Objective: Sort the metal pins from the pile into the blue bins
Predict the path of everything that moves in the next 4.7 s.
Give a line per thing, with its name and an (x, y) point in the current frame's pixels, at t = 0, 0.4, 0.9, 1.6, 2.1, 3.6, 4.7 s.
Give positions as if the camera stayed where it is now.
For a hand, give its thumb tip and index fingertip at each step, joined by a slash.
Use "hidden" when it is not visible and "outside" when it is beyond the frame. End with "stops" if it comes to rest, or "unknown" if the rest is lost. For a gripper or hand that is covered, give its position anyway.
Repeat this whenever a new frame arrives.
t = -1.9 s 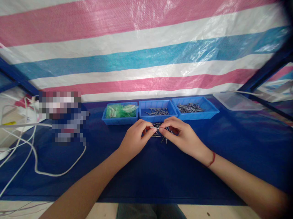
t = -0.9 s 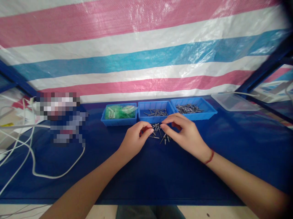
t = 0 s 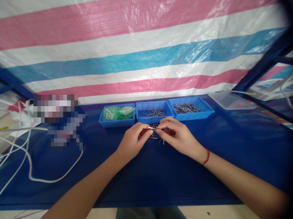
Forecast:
metal pin: (152, 128) (189, 98) hidden hidden hidden hidden hidden
left hand: (151, 132)/(152, 131) (150, 138)/(152, 136) (150, 138)/(152, 139) (152, 132)/(152, 129) (154, 133)/(154, 134) (151, 140)/(150, 134) (150, 132)/(155, 128)
right hand: (158, 131)/(157, 132) (194, 102)/(194, 104) (175, 115)/(174, 116) (156, 136)/(158, 143) (156, 137)/(155, 140) (185, 106)/(184, 105) (159, 130)/(159, 131)

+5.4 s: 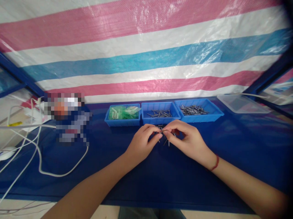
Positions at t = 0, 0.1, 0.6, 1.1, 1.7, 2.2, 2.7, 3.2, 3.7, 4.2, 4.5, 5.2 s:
metal pin: (162, 132) (162, 130) (185, 107) hidden hidden hidden hidden hidden hidden hidden hidden hidden
metal pin: hidden hidden hidden hidden hidden (162, 131) (161, 132) (160, 133) (176, 111) hidden hidden hidden
left hand: (161, 135)/(162, 134) (160, 134)/(160, 133) (164, 145)/(166, 139) (158, 141)/(159, 140) (151, 135)/(158, 134) (158, 135)/(164, 134) (160, 137)/(161, 135) (160, 136)/(159, 137) (159, 140)/(162, 135) (161, 144)/(164, 136) (161, 142)/(160, 138) (159, 134)/(162, 133)
right hand: (166, 133)/(164, 133) (167, 132)/(165, 133) (191, 110)/(190, 111) (194, 109)/(194, 110) (170, 127)/(170, 130) (163, 132)/(162, 134) (164, 133)/(162, 134) (165, 134)/(162, 135) (182, 115)/(181, 115) (200, 106)/(197, 107) (182, 116)/(181, 117) (164, 132)/(164, 132)

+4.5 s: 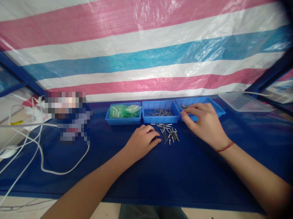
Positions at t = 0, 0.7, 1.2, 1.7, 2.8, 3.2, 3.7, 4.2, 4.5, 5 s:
metal pin: hidden (161, 129) (162, 132) (167, 120) hidden hidden hidden hidden hidden hidden
metal pin: hidden hidden hidden hidden (159, 134) (162, 133) (161, 129) (164, 128) (165, 124) hidden
left hand: (161, 141)/(160, 137) (159, 132)/(163, 132) (164, 136)/(163, 137) (161, 134)/(161, 125) (156, 135)/(160, 130) (159, 132)/(162, 127) (160, 129)/(160, 129) (159, 130)/(160, 128) (160, 132)/(161, 128) (172, 151)/(177, 145)
right hand: (183, 114)/(182, 115) (165, 130)/(165, 131) (165, 131)/(165, 132) (176, 121)/(174, 121) (169, 130)/(167, 130) (166, 134)/(163, 136) (164, 133)/(162, 135) (165, 131)/(165, 130) (170, 124)/(171, 126) (196, 105)/(196, 104)

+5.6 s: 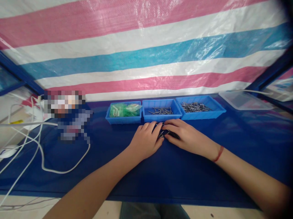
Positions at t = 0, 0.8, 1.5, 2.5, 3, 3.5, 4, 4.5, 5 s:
metal pin: hidden hidden hidden (163, 129) (164, 128) (186, 102) hidden hidden hidden
left hand: (163, 139)/(162, 125) (164, 139)/(160, 123) (160, 137)/(162, 132) (163, 134)/(164, 131) (163, 133)/(163, 132) (161, 135)/(161, 132) (156, 133)/(158, 135) (154, 126)/(157, 127) (160, 131)/(161, 128)
right hand: (167, 135)/(162, 132) (173, 135)/(168, 125) (174, 144)/(169, 134) (166, 130)/(165, 131) (167, 129)/(167, 130) (193, 106)/(192, 109) (201, 102)/(198, 107) (165, 131)/(164, 130) (167, 129)/(168, 133)

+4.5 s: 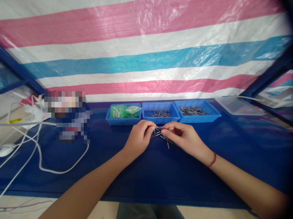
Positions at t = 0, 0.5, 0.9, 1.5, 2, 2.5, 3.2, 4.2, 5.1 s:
metal pin: (158, 127) (161, 129) (161, 129) (190, 101) hidden hidden hidden hidden hidden
left hand: (154, 127)/(156, 128) (159, 133)/(160, 130) (157, 131)/(158, 131) (157, 136)/(155, 133) (154, 133)/(152, 135) (158, 132)/(159, 133) (160, 129)/(157, 128) (160, 130)/(161, 130) (153, 132)/(152, 135)
right hand: (164, 132)/(163, 131) (166, 131)/(167, 134) (166, 131)/(165, 133) (196, 107)/(194, 109) (198, 107)/(195, 106) (165, 130)/(165, 132) (166, 131)/(164, 134) (168, 131)/(168, 131) (188, 112)/(187, 110)

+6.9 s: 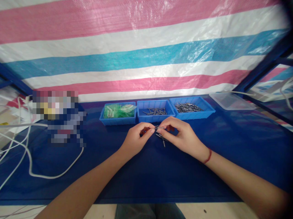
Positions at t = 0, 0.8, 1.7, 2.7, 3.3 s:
metal pin: hidden hidden (156, 126) (174, 106) hidden
left hand: (154, 131)/(155, 130) (151, 133)/(153, 126) (153, 130)/(155, 130) (162, 142)/(165, 136) (160, 143)/(160, 142)
right hand: (160, 131)/(161, 132) (182, 109)/(179, 110) (160, 128)/(160, 128) (179, 110)/(179, 114) (185, 107)/(184, 107)

